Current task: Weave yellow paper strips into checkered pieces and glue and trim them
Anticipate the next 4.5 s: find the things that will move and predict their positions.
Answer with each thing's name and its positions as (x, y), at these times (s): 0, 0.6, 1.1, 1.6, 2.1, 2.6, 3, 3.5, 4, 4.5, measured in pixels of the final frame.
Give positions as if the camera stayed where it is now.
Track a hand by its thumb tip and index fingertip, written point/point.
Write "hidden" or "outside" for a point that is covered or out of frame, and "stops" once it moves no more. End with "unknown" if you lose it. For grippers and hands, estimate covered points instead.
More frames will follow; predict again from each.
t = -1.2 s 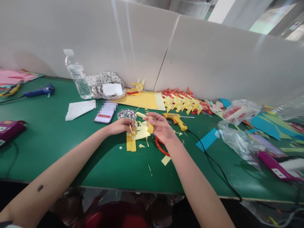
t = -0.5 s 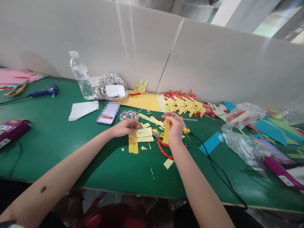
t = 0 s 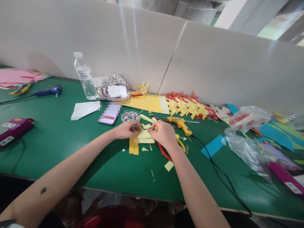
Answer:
golden yellow paper strip: (156, 127) (155, 126) (155, 125) (156, 126) (156, 126) (157, 127) (143, 133) (147, 133) (146, 135) (141, 133)
left hand: (133, 135)/(140, 130) (135, 137)/(140, 132) (142, 143)/(140, 136) (140, 138)/(140, 136) (140, 142)/(141, 133) (136, 137)/(139, 133) (136, 137)/(137, 134) stops
right hand: (149, 129)/(153, 131) (151, 129)/(155, 135) (154, 127)/(159, 135) (149, 125)/(156, 135) (141, 130)/(143, 138) (157, 122)/(159, 103) (140, 137)/(140, 115) (145, 132)/(142, 115) (145, 137)/(141, 126) (140, 137)/(136, 122)

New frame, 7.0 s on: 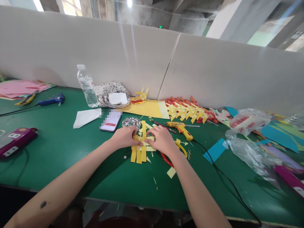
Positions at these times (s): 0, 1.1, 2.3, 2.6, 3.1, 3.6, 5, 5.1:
yellow checkered woven paper piece: (142, 144) (143, 139) (142, 129) (143, 126) (150, 122) (142, 127) (144, 131) (144, 131)
left hand: (142, 144)/(133, 136) (146, 134)/(140, 129) (142, 138)/(146, 139) (140, 137)/(146, 137) (141, 129)/(137, 117) (147, 136)/(144, 129) (146, 134)/(147, 131) (145, 132)/(147, 131)
right hand: (146, 140)/(148, 135) (146, 130)/(145, 132) (149, 128)/(146, 128) (147, 136)/(145, 127) (153, 125)/(156, 122) (143, 133)/(145, 130) (146, 129)/(148, 125) (147, 129)/(148, 125)

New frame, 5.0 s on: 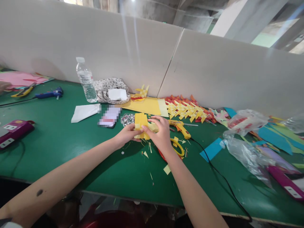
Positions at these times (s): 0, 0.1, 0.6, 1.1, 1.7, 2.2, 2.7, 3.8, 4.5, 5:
yellow checkered woven paper piece: (143, 127) (143, 127) (140, 125) (138, 122) (137, 122) (135, 123) (136, 122) (141, 125) (138, 124) (138, 126)
left hand: (145, 130)/(146, 127) (144, 129)/(146, 128) (140, 125)/(142, 123) (137, 122)/(138, 120) (138, 122)/(138, 121) (137, 122)/(138, 122) (136, 130)/(140, 122) (141, 130)/(141, 124) (140, 131)/(142, 126) (140, 126)/(143, 125)
right hand: (145, 126)/(147, 122) (146, 125)/(147, 122) (150, 134)/(146, 138) (149, 124)/(154, 120) (146, 127)/(144, 116) (143, 131)/(139, 118) (144, 130)/(141, 119) (157, 119)/(155, 116) (140, 134)/(143, 116) (139, 135)/(141, 116)

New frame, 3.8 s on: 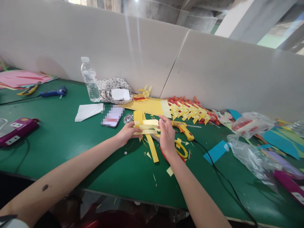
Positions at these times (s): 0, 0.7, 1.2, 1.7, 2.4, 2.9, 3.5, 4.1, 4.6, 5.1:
yellow checkered woven paper piece: (144, 125) (141, 124) (141, 126) (141, 121) (143, 122) (147, 120) (147, 122) (143, 126) stops
left hand: (144, 131)/(144, 125) (143, 132)/(145, 126) (143, 126)/(146, 126) (136, 118)/(137, 117) (141, 120)/(143, 121) (130, 111)/(148, 118) (143, 125)/(147, 120) (144, 122)/(144, 123) (143, 121)/(142, 121) (143, 122)/(143, 121)
right hand: (161, 120)/(159, 116) (144, 135)/(147, 116) (142, 136)/(145, 117) (158, 128)/(153, 121) (151, 125)/(159, 119) (154, 123)/(162, 115) (154, 123)/(160, 116) (151, 125)/(159, 115) (154, 124)/(164, 112) (149, 126)/(157, 115)

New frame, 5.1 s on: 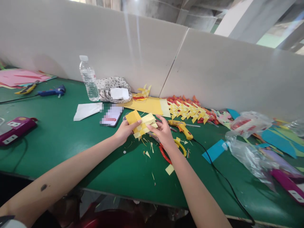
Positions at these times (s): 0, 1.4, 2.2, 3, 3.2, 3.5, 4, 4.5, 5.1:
yellow checkered woven paper piece: (142, 125) (144, 127) (144, 131) (143, 133) (143, 131) (146, 127) (149, 137) stops
left hand: (142, 122)/(141, 120) (144, 124)/(143, 124) (146, 127)/(145, 125) (145, 126)/(143, 127) (144, 124)/(144, 122) (142, 123)/(141, 122) (145, 129)/(144, 128) (146, 134)/(145, 129) (146, 129)/(144, 129)
right hand: (148, 125)/(156, 115) (150, 126)/(157, 115) (149, 127)/(155, 115) (145, 130)/(150, 117) (147, 128)/(151, 117) (149, 125)/(155, 117) (148, 129)/(151, 120) stops

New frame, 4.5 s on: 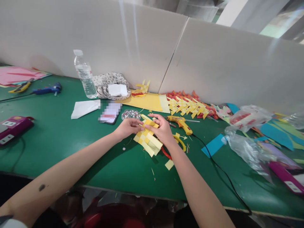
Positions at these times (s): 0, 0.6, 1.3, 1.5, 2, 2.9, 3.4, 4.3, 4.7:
yellow checkered woven paper piece: (148, 136) (148, 135) (148, 136) (148, 137) (148, 135) (147, 132) (146, 131) (142, 128) (142, 128)
left hand: (145, 130)/(144, 126) (145, 125)/(143, 125) (145, 126)/(143, 128) (146, 127)/(143, 128) (145, 129)/(143, 128) (146, 131)/(145, 127) (146, 130)/(146, 124) (144, 125)/(144, 122) (144, 124)/(143, 122)
right hand: (146, 126)/(148, 116) (147, 123)/(150, 115) (147, 123)/(151, 115) (147, 123)/(151, 115) (147, 124)/(154, 114) (150, 122)/(155, 114) (147, 125)/(151, 115) (147, 124)/(151, 113) (149, 123)/(153, 113)

